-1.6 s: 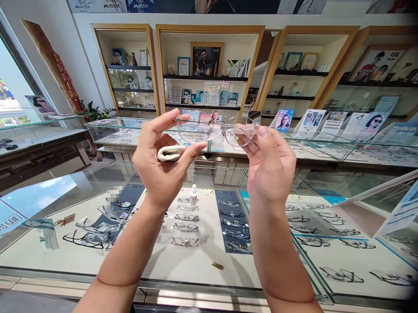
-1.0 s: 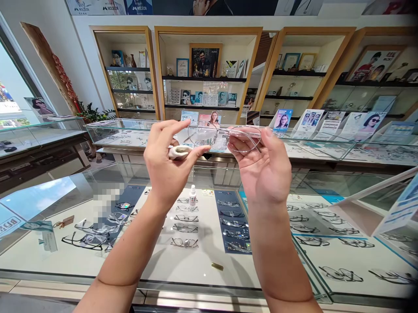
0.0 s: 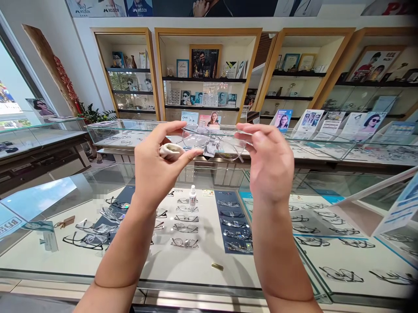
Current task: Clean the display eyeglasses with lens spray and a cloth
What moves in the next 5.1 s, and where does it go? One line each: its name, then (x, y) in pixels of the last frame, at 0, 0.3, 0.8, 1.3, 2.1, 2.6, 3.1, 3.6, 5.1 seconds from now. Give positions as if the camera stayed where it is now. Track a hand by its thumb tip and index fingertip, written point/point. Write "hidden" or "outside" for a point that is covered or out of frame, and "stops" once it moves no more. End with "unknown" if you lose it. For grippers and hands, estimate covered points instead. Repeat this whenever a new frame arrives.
thin silver wire-frame eyeglasses: (213, 142) (208, 157) (210, 166) (207, 146) (202, 152) (166, 194) hidden hidden hidden
cream cleaning cloth: (171, 152) (180, 157) (180, 161) (175, 157) (174, 209) (109, 244) hidden hidden hidden
left hand: (204, 149)/(187, 126) (206, 162)/(198, 138) (209, 168)/(202, 142) (201, 151)/(194, 156) (217, 164)/(207, 171) (168, 197)/(165, 199) (150, 198)/(153, 194) (153, 197)/(157, 193) (164, 175)/(163, 174)
right hand: (254, 133)/(242, 134) (214, 157)/(215, 164) (214, 160)/(214, 168) (216, 150)/(214, 156) (208, 167)/(202, 167) (232, 186)/(231, 177) (236, 195)/(234, 192) (232, 193)/(234, 196) (228, 187)/(228, 200)

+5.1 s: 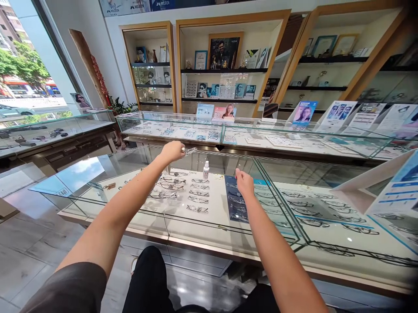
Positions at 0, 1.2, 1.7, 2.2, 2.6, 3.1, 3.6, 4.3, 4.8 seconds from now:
black half-rim eyeglasses: (189, 151) (208, 158) (209, 160) (208, 158) (211, 159) (210, 157) (198, 153) (215, 156) (233, 154)
cream cleaning cloth: hidden (195, 170) (197, 168) (196, 169) (200, 165) (200, 164) (193, 171) (200, 171) (202, 187)
left hand: (183, 154)/(182, 154) (209, 157)/(204, 160) (211, 160)/(207, 164) (208, 158)/(206, 162) (212, 162)/(209, 165) (210, 160)/(209, 164) (200, 152)/(198, 156) (212, 161)/(210, 165) (222, 176)/(219, 177)
right hand: (237, 168)/(236, 180) (211, 162)/(211, 166) (212, 163)/(211, 167) (226, 156)/(227, 156) (217, 158)/(233, 149) (221, 161)/(232, 149) (222, 168)/(221, 161) (206, 167)/(205, 163) (229, 155)/(225, 154)

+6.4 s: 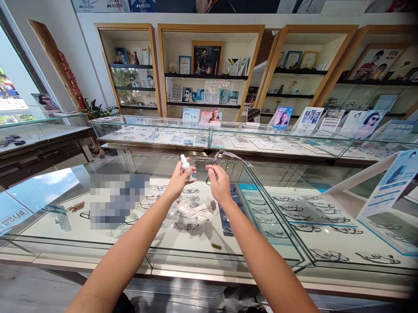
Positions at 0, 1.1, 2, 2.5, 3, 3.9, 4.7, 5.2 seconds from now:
black half-rim eyeglasses: (213, 165) (200, 174) (209, 170) (209, 170) (214, 166) stops
cream cleaning cloth: (195, 211) (195, 211) (195, 211) (195, 211) (195, 211) hidden (197, 187) (197, 186)
small white spray bottle: (187, 168) (189, 174) (189, 176) (185, 176) (190, 180) (185, 174) stops
left hand: (193, 168)/(190, 160) (190, 166)/(190, 176) (190, 181)/(190, 180) (186, 183)/(186, 177) (195, 178)/(196, 176) unknown
right hand: (210, 169)/(204, 170) (198, 175)/(192, 181) (208, 167)/(201, 171) (208, 168)/(201, 171) (213, 163)/(208, 166) stops

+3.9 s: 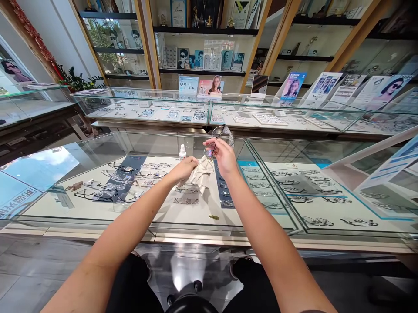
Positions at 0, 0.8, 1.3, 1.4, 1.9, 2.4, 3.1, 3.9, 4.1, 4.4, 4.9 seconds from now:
black half-rim eyeglasses: (215, 142) (212, 142) (215, 140) (215, 140) (209, 142) (209, 143) (203, 144) stops
cream cleaning cloth: hidden (195, 165) (196, 164) (196, 165) (195, 170) (199, 171) (191, 175) (197, 175) (194, 177) (198, 177) (194, 173)
right hand: (213, 140)/(208, 143) (210, 140)/(205, 145) (213, 138)/(208, 143) (214, 138)/(207, 143) (208, 143)/(201, 147) (207, 142)/(200, 147) (202, 148)/(191, 149) (204, 146)/(199, 151) stops

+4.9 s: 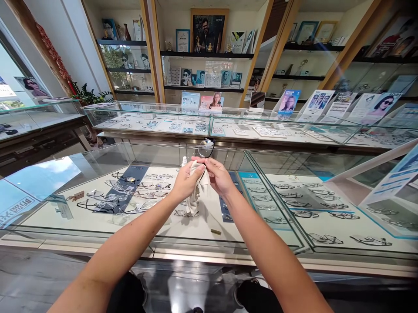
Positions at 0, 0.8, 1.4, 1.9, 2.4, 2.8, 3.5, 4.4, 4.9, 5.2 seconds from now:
black half-rim eyeglasses: (206, 158) (200, 169) (201, 167) (199, 170) (200, 168) (199, 168) (210, 160) (213, 155) (201, 157) (198, 159)
cream cleaning cloth: (195, 185) (188, 183) (191, 171) (187, 175) (190, 175) (190, 174) (186, 177) (194, 208) stops
left hand: (207, 165)/(207, 164) (191, 152)/(197, 163) (203, 163)/(198, 160) (197, 158)/(192, 158) (200, 163)/(197, 160) (202, 164)/(195, 163) (187, 150)/(190, 157) (192, 160)/(191, 158) (192, 156)/(191, 149) (201, 168)/(198, 147)
right hand: (204, 160)/(198, 163) (199, 167)/(198, 175) (200, 165)/(199, 174) (197, 171)/(197, 179) (200, 167)/(200, 176) (198, 170)/(197, 178) (209, 158)/(207, 167) (215, 153)/(213, 160) (205, 161)/(205, 171) (204, 165)/(205, 174)

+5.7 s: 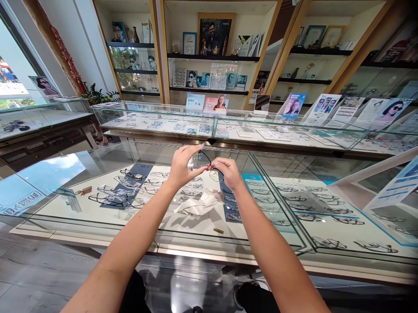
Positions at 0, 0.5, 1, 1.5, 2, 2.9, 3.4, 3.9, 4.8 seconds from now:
black half-rim eyeglasses: (205, 161) (205, 153) stops
left hand: (207, 167)/(203, 148) (201, 156)/(185, 142) (201, 157)/(184, 142) (203, 158)/(187, 143) stops
right hand: (212, 161)/(211, 171) (229, 154)/(226, 152) (228, 153)/(224, 151) (231, 152)/(226, 155) (230, 152)/(225, 158) (230, 151)/(226, 155) (228, 151)/(222, 155) (231, 151)/(226, 151) (229, 151)/(224, 147)

